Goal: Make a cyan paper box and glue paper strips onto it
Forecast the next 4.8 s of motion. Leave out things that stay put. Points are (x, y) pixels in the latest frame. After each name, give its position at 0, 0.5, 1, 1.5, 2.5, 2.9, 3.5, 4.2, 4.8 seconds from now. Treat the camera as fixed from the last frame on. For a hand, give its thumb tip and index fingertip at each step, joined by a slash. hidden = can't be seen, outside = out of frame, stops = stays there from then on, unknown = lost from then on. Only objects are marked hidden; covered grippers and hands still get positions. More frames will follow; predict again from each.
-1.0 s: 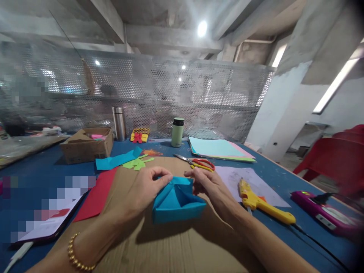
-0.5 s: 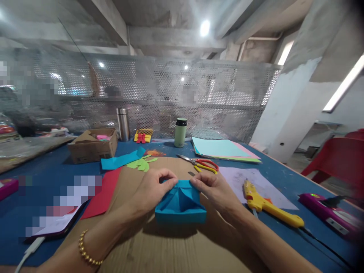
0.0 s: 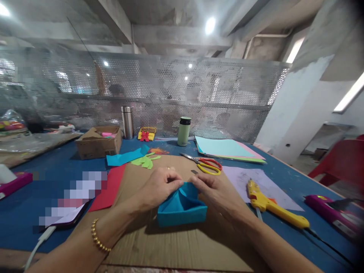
cyan folded paper box: (183, 206) (187, 197) (192, 200) (187, 207) (183, 208) (183, 208) (185, 204) (190, 206) (191, 195)
left hand: (184, 182)/(183, 190) (174, 160)/(176, 173) (181, 175)/(176, 183) (184, 182)/(179, 192) (185, 185)/(180, 193) (185, 184)/(178, 192) (185, 182)/(180, 187) (188, 181)/(184, 189) (185, 172)/(185, 184)
right hand: (188, 179)/(195, 193) (193, 175)/(202, 188) (192, 177)/(202, 189) (189, 181)/(199, 193) (190, 179)/(202, 195) (190, 179)/(201, 194) (188, 184)/(192, 191) (189, 186)/(192, 194) (196, 179)/(199, 187)

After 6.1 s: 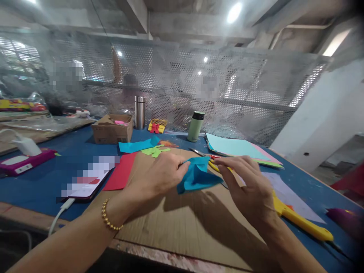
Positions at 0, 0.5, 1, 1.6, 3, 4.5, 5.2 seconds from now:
cyan folded paper box: (197, 174) (195, 172) (196, 170) (197, 171) (198, 169) (186, 169) (193, 171)
left hand: (191, 164)/(180, 177) (190, 157)/(189, 171) (191, 158)/(188, 172) (192, 161)/(187, 176) (193, 164)/(191, 173) (182, 154)/(180, 167) (189, 159)/(186, 170)
right hand: (218, 168)/(211, 165) (188, 184)/(198, 153) (192, 181)/(198, 154) (193, 181)/(193, 156) (192, 180)/(193, 155) (202, 175)/(200, 171) (191, 182)/(192, 157)

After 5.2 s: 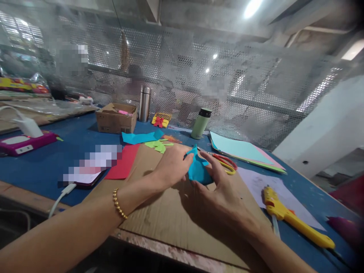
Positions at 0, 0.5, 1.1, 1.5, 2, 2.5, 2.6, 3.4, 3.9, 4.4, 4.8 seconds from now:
right hand: (196, 179)/(198, 153) (194, 180)/(197, 155) (194, 180)/(196, 156) (193, 180)/(196, 155) (194, 178)/(199, 154) (197, 182)/(194, 164) (195, 183)/(191, 175) (195, 180)/(192, 182) (193, 181)/(192, 182) (196, 179)/(193, 177) (212, 169)/(207, 166)

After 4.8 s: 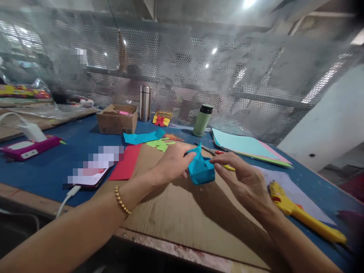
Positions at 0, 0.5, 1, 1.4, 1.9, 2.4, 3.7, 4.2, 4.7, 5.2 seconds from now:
cyan folded paper box: (200, 167) (198, 164) (199, 167) (202, 181) (213, 186) (219, 191) (208, 202) (203, 198) (207, 198) (211, 163)
left hand: (199, 153)/(195, 164) (197, 153)/(198, 160) (197, 156)/(200, 163) (204, 164)/(204, 173) (208, 160)/(203, 164) (194, 173)/(196, 181) (199, 187)/(220, 182) (199, 186)/(201, 194) (207, 183)/(200, 190) (205, 149)/(213, 148)
right hand: (216, 166)/(211, 163) (216, 172)/(211, 166) (206, 187)/(202, 165) (218, 175)/(209, 160) (218, 166)/(216, 173) (225, 172)/(221, 179) (206, 183)/(199, 181) (215, 182)/(214, 187) (218, 179)/(215, 183) (259, 163)/(232, 159)

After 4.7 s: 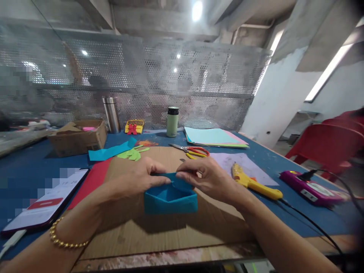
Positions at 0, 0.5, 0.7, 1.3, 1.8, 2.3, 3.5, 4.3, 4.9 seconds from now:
cyan folded paper box: (171, 195) (167, 162) (168, 163) (169, 168) (172, 187) (170, 195) (167, 180) (168, 173) (168, 174)
left hand: (170, 180)/(165, 189) (159, 150)/(167, 148) (157, 150)/(167, 149) (159, 157)/(169, 154) (167, 172)/(172, 179) (170, 184)/(165, 188) (165, 166)/(171, 168) (165, 162)/(171, 168) (166, 164)/(176, 162)
right hand: (178, 174)/(178, 178) (199, 152)/(184, 154) (197, 160)/(178, 158) (194, 164)/(176, 155) (183, 176)/(178, 176) (181, 174)/(177, 180) (185, 178)/(176, 173) (177, 188)/(173, 159) (184, 177)/(176, 172)

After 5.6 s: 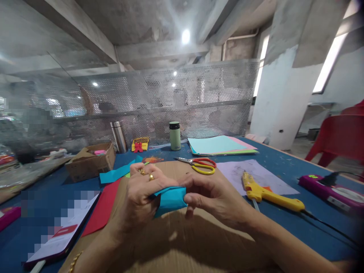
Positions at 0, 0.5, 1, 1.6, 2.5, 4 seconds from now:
cyan folded paper box: (171, 200) (170, 198) (168, 199) (168, 199) (166, 199) (164, 216)
left hand: (177, 188)/(183, 187) (172, 185)/(178, 189) (172, 185)/(177, 191) (176, 187)/(175, 192) (168, 186)/(175, 192) (170, 197)/(164, 206)
right hand: (185, 200)/(180, 197) (179, 209)/(177, 196) (178, 203)/(181, 199) (177, 205)/(182, 204) (177, 198)/(180, 199) (176, 191)/(182, 204)

